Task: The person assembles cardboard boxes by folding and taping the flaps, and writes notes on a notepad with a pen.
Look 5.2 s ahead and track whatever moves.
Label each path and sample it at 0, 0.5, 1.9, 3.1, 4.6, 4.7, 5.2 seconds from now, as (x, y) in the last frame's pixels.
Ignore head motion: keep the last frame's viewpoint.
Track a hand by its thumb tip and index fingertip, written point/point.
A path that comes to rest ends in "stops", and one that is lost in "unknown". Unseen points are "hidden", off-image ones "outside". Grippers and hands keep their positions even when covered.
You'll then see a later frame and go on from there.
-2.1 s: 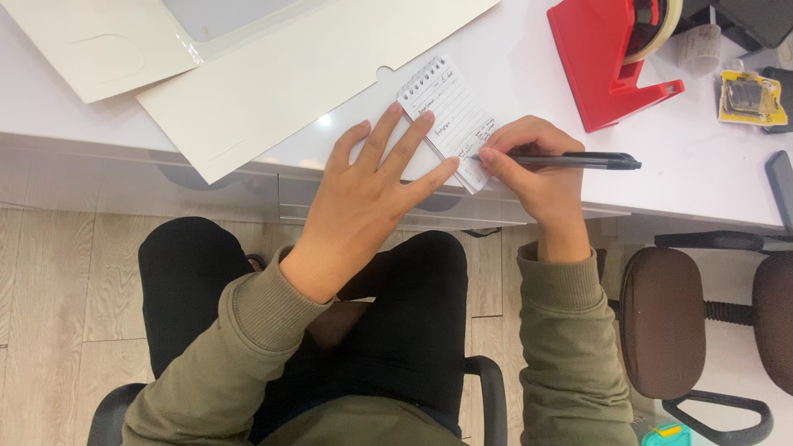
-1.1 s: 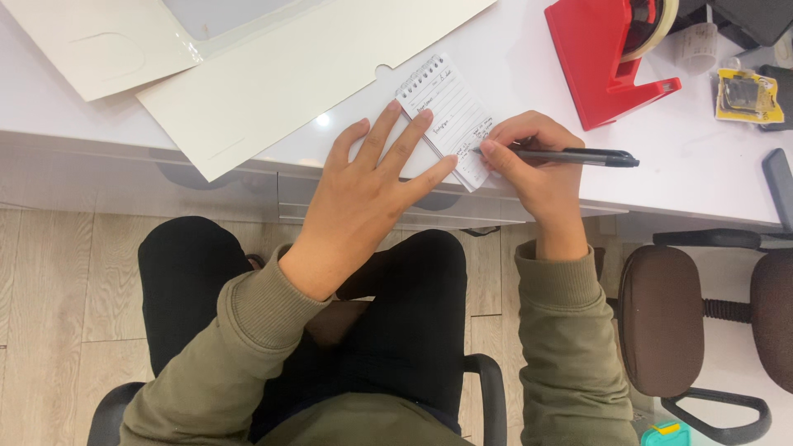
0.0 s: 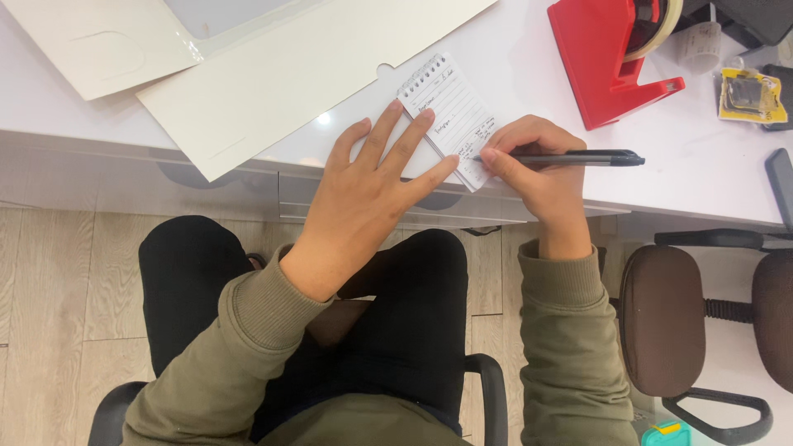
black ballpoint pen: (561, 159) (561, 158) (566, 156) (566, 153) (602, 136) (603, 136) (604, 165)
right hand: (482, 148)/(494, 156) (484, 144)/(494, 152) (488, 140)/(499, 149) (490, 135)/(503, 146) (549, 111)/(563, 122) (554, 107)/(563, 119) (645, 149)/(547, 110)

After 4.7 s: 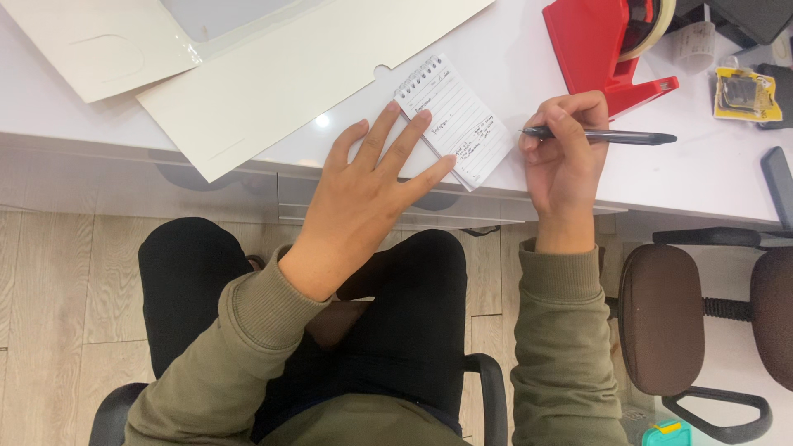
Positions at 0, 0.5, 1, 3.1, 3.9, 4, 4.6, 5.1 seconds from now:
small spiral notepad: (452, 121) (455, 117) (532, 191) (696, 131) stops
black ballpoint pen: (598, 135) (595, 162) (560, 281) (660, 128) stops
orange and white cardboard box with window: (253, 24) (253, 24) outside (318, 57) (324, 47) stops
strip of clear tape: hidden hidden hidden hidden (656, 121) (652, 125) (620, 150) (373, 316)
left hand: (376, 173)/(446, 159) (374, 177)/(454, 155) (256, 171)/(257, 135) (227, 96)/(244, 82) (231, 102)/(248, 89) (232, 103)/(249, 90) (207, 86)/(214, 90) (364, 337)/(368, 321)
right hand: (549, 108)/(559, 119) (640, 147)/(542, 110) (553, 232)/(557, 217) unknown

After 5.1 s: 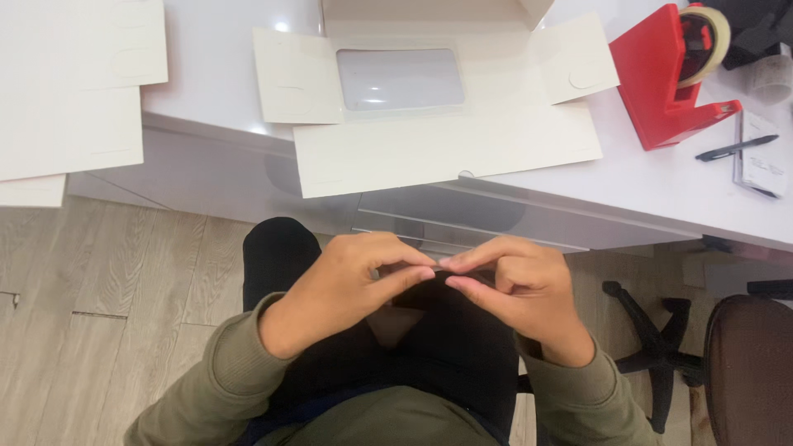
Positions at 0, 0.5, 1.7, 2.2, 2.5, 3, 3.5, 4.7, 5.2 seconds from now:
strip of clear tape: (440, 268) (422, 110) (408, 35) (410, 36) (410, 39) (407, 40) (407, 43) (408, 47) (402, 39)
left hand: (432, 279)/(435, 272) (382, 98)/(387, 90) (356, 17)/(366, 7) (356, 33)/(368, 26) (356, 38)/(368, 34) (347, 52)/(357, 57) (340, 57)/(355, 60) (332, 59)/(349, 69) (342, 57)/(355, 55)
right hand: (446, 286)/(500, 310) (462, 118)/(457, 114) (445, 23)/(454, 20) (451, 23)/(463, 14) (452, 28)/(460, 16) (445, 31)/(458, 17) (446, 30)/(456, 19) (460, 33)/(464, 18) (392, 43)/(371, 36)

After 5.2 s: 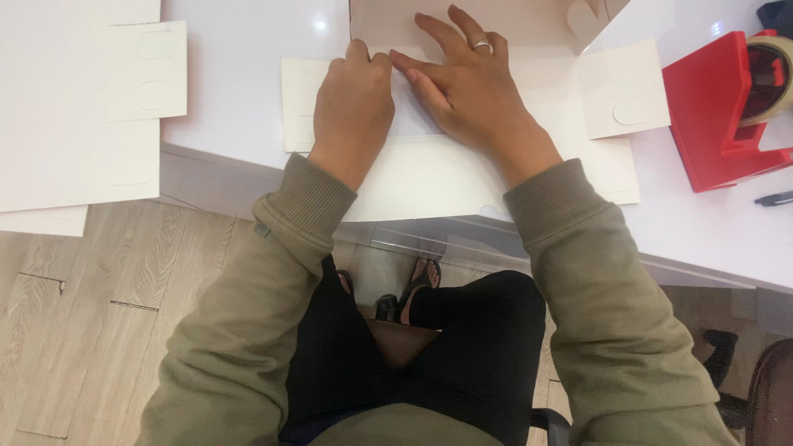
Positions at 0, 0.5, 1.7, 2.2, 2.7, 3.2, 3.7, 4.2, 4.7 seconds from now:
strip of clear tape: (428, 64) (446, 71) hidden hidden hidden hidden hidden hidden hidden
strip of clear tape: hidden hidden hidden outside (757, 201) (640, 265) (437, 306) (445, 244) (451, 160)
left hand: (364, 82)/(378, 80) (365, 90)/(380, 85) (363, 80)/(391, 78) (368, 77)/(393, 82) (365, 77)/(393, 80) (448, 145)/(468, 131) (423, 319)/(436, 285) (394, 244)/(406, 212) (401, 164)/(395, 107)
right hand: (413, 75)/(393, 65) (581, 93)/(557, 82) outside outside (755, 206)/outside (637, 259)/(676, 328) (447, 321)/(496, 373) (489, 249)/(489, 250) (496, 154)/(495, 145)

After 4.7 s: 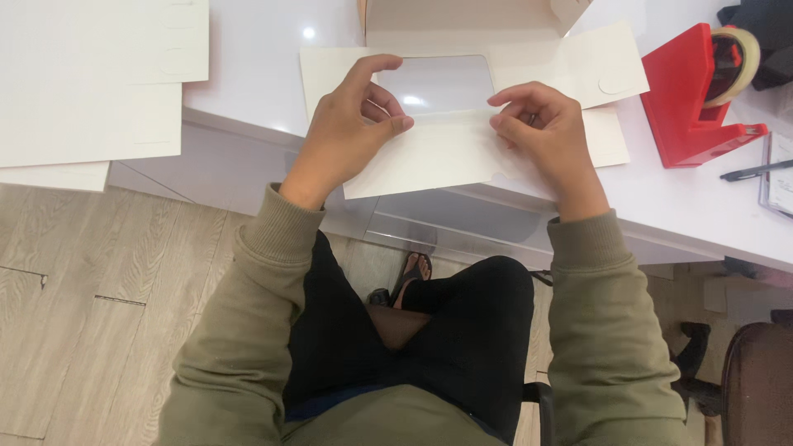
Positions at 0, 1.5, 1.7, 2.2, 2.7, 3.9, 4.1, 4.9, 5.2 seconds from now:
strip of clear tape: (451, 119) (444, 114) (443, 114) (443, 114) (443, 114) (438, 116) (416, 114) (447, 127) (447, 127)
left hand: (407, 119)/(402, 67) (383, 114)/(390, 68) (383, 115)/(389, 75) (388, 120)/(386, 83) (386, 120)/(386, 86) (374, 118)/(375, 86) (369, 115)/(376, 90) (374, 123)/(383, 100) (472, 208)/(463, 147)
right hand: (491, 116)/(491, 108) (490, 117)/(510, 92) (489, 117)/(509, 92) (488, 118)/(508, 93) (488, 117)/(506, 92) (495, 120)/(506, 90) (457, 126)/(449, 108) (559, 127)/(538, 114) (577, 133)/(557, 121)

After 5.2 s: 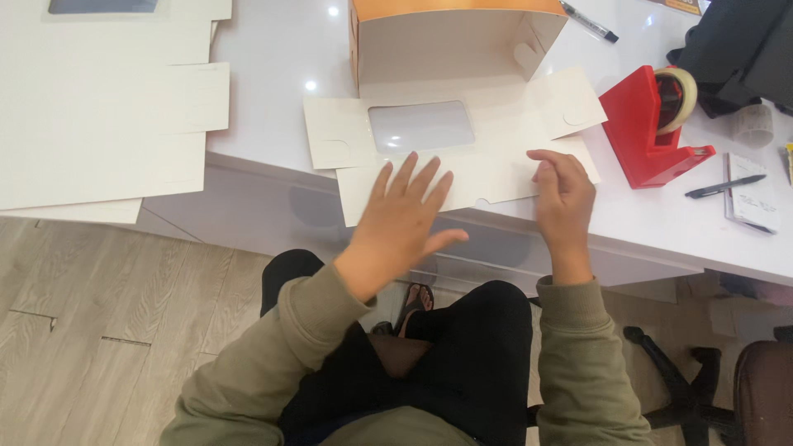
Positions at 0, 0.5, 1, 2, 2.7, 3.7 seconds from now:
orange and white cardboard box with window: (435, 120) (426, 139) (426, 142) (421, 178) (416, 192) (415, 191)
left hand: (458, 231)/(447, 179) (385, 259)/(388, 179) (386, 267)/(377, 172) (405, 291)/(416, 277) (353, 248)/(382, 246) (355, 251)/(386, 245)
right hand: (546, 164)/(528, 155) (534, 175)/(520, 170) (534, 174)/(518, 172) (500, 211)/(497, 212) (502, 204)/(499, 214) (407, 256)/(395, 235)

